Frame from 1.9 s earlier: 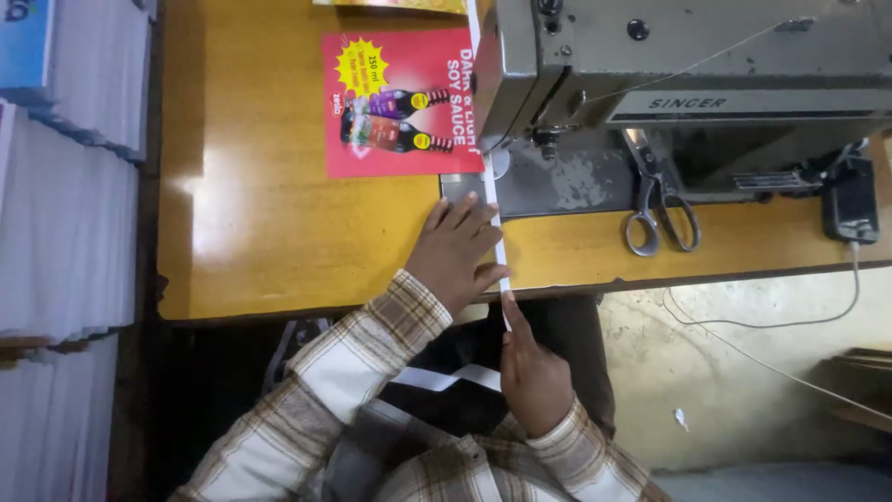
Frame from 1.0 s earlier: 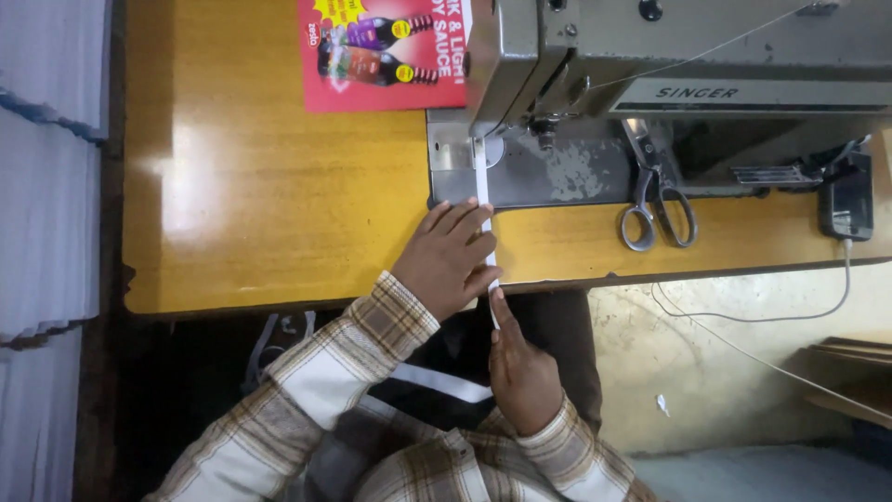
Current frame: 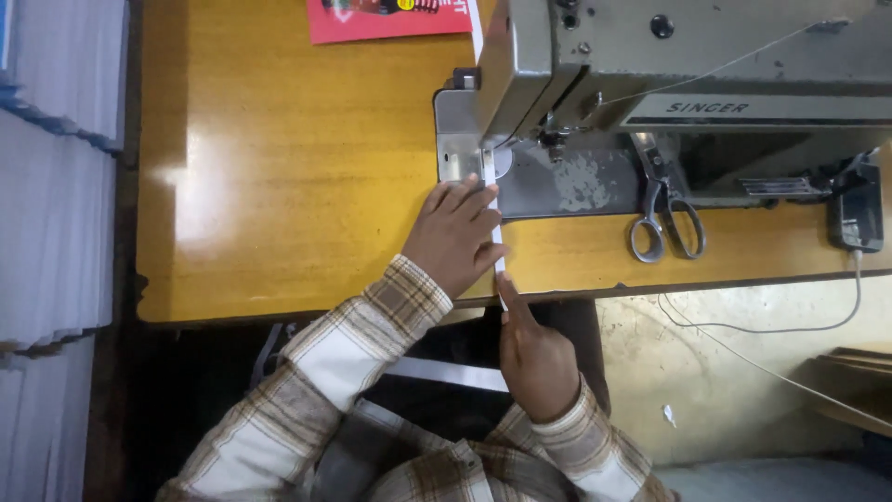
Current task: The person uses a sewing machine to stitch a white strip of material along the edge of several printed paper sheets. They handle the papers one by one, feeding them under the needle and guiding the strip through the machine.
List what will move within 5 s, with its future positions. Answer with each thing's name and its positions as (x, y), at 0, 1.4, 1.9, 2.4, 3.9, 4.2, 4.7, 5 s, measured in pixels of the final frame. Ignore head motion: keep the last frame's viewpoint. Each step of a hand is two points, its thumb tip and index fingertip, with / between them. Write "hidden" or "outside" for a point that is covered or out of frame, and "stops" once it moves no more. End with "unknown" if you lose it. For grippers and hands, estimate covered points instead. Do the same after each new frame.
white fabric strip: (498, 244) (494, 176) (493, 169) (506, 177) (489, 200) (508, 186) (508, 256) (507, 267)
pink soy sauce sheet: (390, 17) outside outside outside hidden hidden hidden hidden
metal scissors: (659, 198) (659, 198) (677, 201) (647, 220) (668, 187) stops
left hand: (506, 247)/(501, 221) (466, 45)/(466, 40) (489, 66)/(481, 67) (506, 71)/(489, 65) (481, 128)/(465, 125) (519, 228)/(501, 211) (402, 475)/(398, 459) (300, 480)/(292, 440)
right hand: (508, 321)/(505, 279) (624, 238)/(635, 221) (670, 231)/(678, 238) (625, 260)/(667, 234) (644, 218)/(672, 193) (580, 249)/(596, 215) (507, 274)/(502, 239) (511, 311)/(522, 269)

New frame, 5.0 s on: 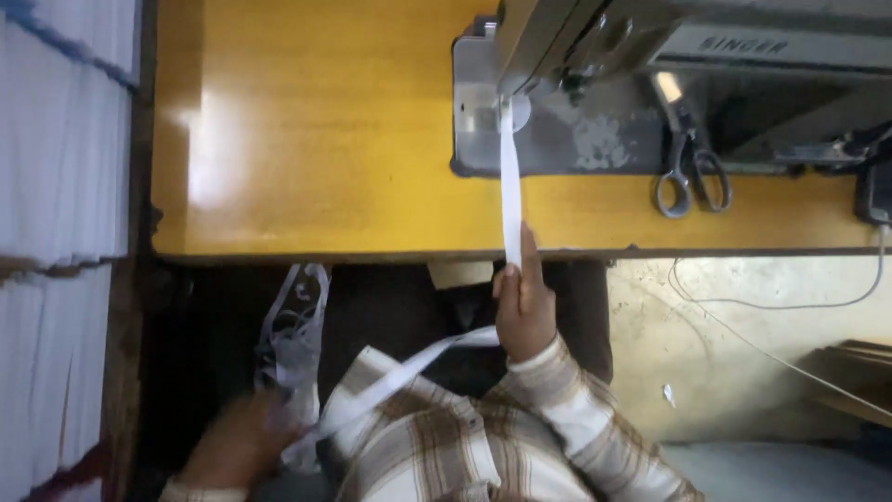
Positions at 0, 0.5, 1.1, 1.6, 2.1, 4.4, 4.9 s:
white fabric strip: (511, 230) (514, 222) (514, 224) (517, 229) (516, 219) (517, 198) (518, 223)
left hand: (299, 429)/(293, 392) (538, 200)/(528, 141) (520, 200)/(519, 157) (524, 212)/(518, 178) (535, 229)/(516, 191) unknown
right hand: (513, 271)/(526, 229) (511, 280)/(518, 232) (521, 291)/(520, 251) (522, 296)/(518, 253) (518, 298)/(516, 248) (517, 287)/(524, 250) (530, 278)/(526, 240)

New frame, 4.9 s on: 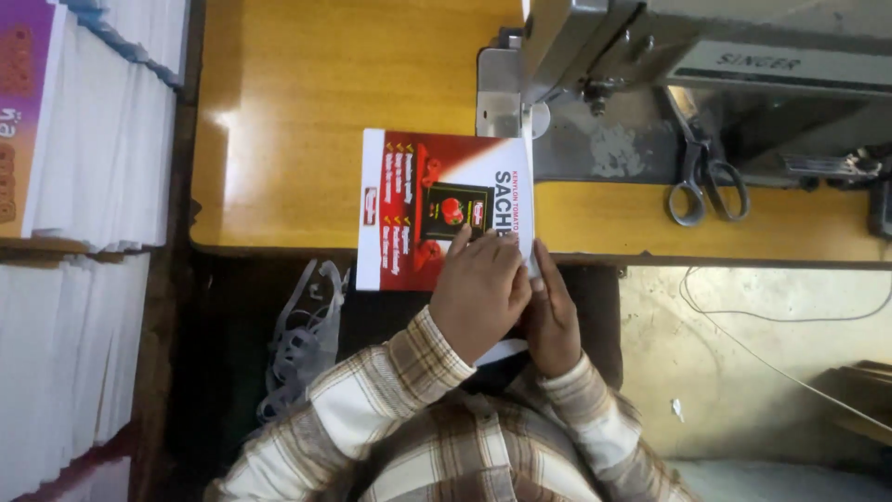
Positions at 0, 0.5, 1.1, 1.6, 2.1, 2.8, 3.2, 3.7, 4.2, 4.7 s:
white fabric strip: (531, 223) (534, 244) (529, 237) (527, 228) (525, 227) (526, 180) (525, 169) (526, 233) (528, 226) (527, 207)
red tomato sachet sheet: (443, 211) (449, 196) (446, 193) (440, 171) (440, 156) (442, 91) (443, 70) (443, 86) (443, 93) (447, 73)
left hand: (526, 270)/(517, 261) (509, 240)/(514, 225) (545, 231)/(535, 191) (540, 208)/(529, 169) (518, 236)/(526, 222) (509, 176)/(522, 174) (513, 158)/(520, 150) (534, 170)/(531, 161) (538, 197)/(532, 171) (508, 247)/(516, 225)
right hand: (541, 276)/(539, 239) (539, 281)/(540, 243) (530, 293)/(529, 248) (528, 287)/(530, 243) (527, 277)/(521, 234) (534, 208)/(523, 181) (533, 182)/(524, 161) (531, 287)/(539, 249) (530, 296)/(531, 258) (529, 299)/(531, 265)

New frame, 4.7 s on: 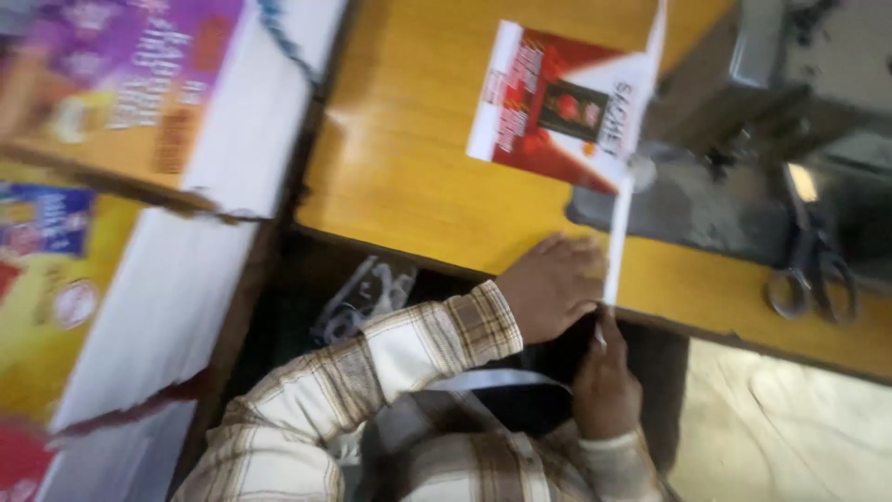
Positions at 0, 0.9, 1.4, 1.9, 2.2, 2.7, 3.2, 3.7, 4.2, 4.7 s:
white fabric strip: (615, 258) (612, 257) (611, 284) (619, 300) (624, 300) (620, 294) (614, 293) (610, 294) (612, 266) (616, 258)
blue and yellow Zesta sheet: hidden hidden (501, 231) (530, 268) (528, 270) (528, 271) (525, 269) (519, 267) (524, 244) (529, 224)
right hand: (595, 350)/(604, 316) (591, 354)/(603, 316) (609, 355)/(614, 316) (628, 354)/(621, 310) (624, 351)/(620, 307) (609, 359)/(619, 319) (603, 353)/(607, 315) (603, 343)/(606, 304) (601, 326)/(614, 293) (611, 313)/(620, 278)

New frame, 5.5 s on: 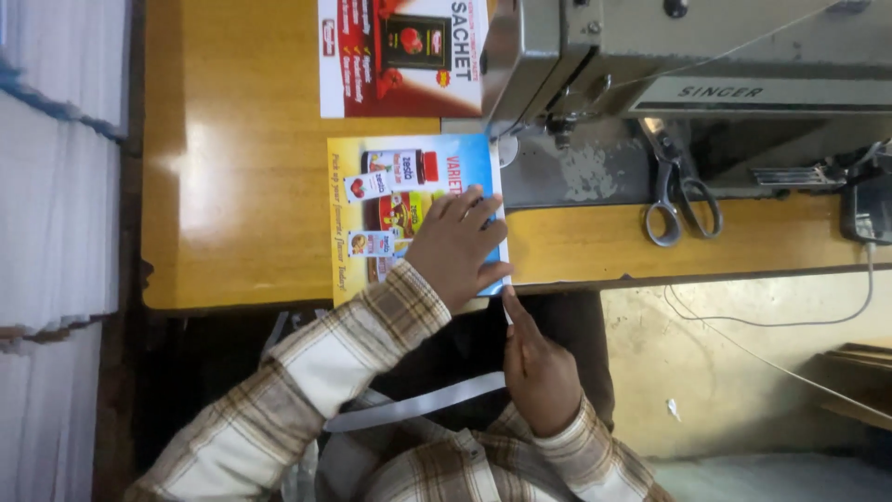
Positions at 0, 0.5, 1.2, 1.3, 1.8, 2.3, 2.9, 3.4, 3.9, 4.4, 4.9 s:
white fabric strip: (505, 262) (499, 244) (499, 203) (501, 200) (509, 261) (503, 255) (500, 264) (508, 267) (513, 259) (502, 249) (504, 243)
blue and yellow Zesta sheet: (415, 219) (411, 184) (407, 108) (406, 106) (415, 115) (404, 97) stops
left hand: (509, 267)/(501, 228) (501, 245)/(499, 219) (483, 202)/(500, 192) (484, 196)/(502, 185) (508, 219)/(508, 214) (518, 235)/(507, 205) (518, 234)/(504, 221) (519, 240)/(508, 209) (514, 274)/(512, 239) (513, 270)/(505, 232) (511, 245)/(503, 205)
right hand: (512, 332)/(510, 294) (507, 306)/(506, 267) (509, 230)/(500, 206) (510, 223)/(501, 199) (524, 297)/(508, 255) (499, 330)/(510, 283) (509, 337)/(488, 290) (511, 340)/(518, 291) (514, 339)/(522, 299) (514, 338)/(512, 297) (511, 318)/(513, 276)

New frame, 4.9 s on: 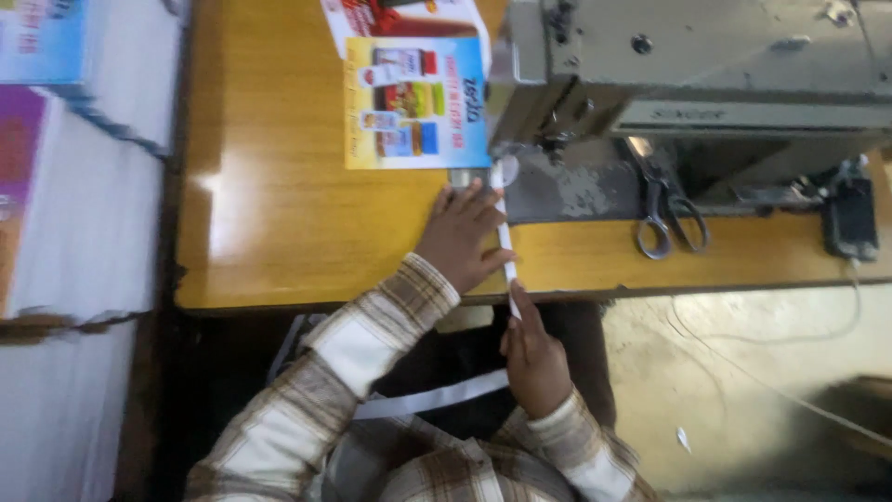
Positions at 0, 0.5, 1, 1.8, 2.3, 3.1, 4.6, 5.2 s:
white fabric strip: (507, 254) (505, 243) (501, 249) (509, 250) (509, 284) (503, 271) stops
purple and orange Kadogo sheet: (14, 195) (14, 195) outside (409, 288) (422, 284) (421, 267) (414, 236) (401, 240)
left hand: (514, 256)/(506, 220) (146, 212)/(69, 181) outside (525, 318)/(515, 300) (501, 286)/(497, 269) (494, 253)/(503, 212) (514, 255)/(497, 218) (506, 289)/(500, 250)
right hand: (515, 323)/(516, 285) (517, 323)/(520, 286) (511, 330)/(512, 292) (533, 329)/(520, 294) (522, 322)/(517, 285) (513, 334)/(510, 295) (509, 330)/(505, 288) (512, 341)/(509, 297)

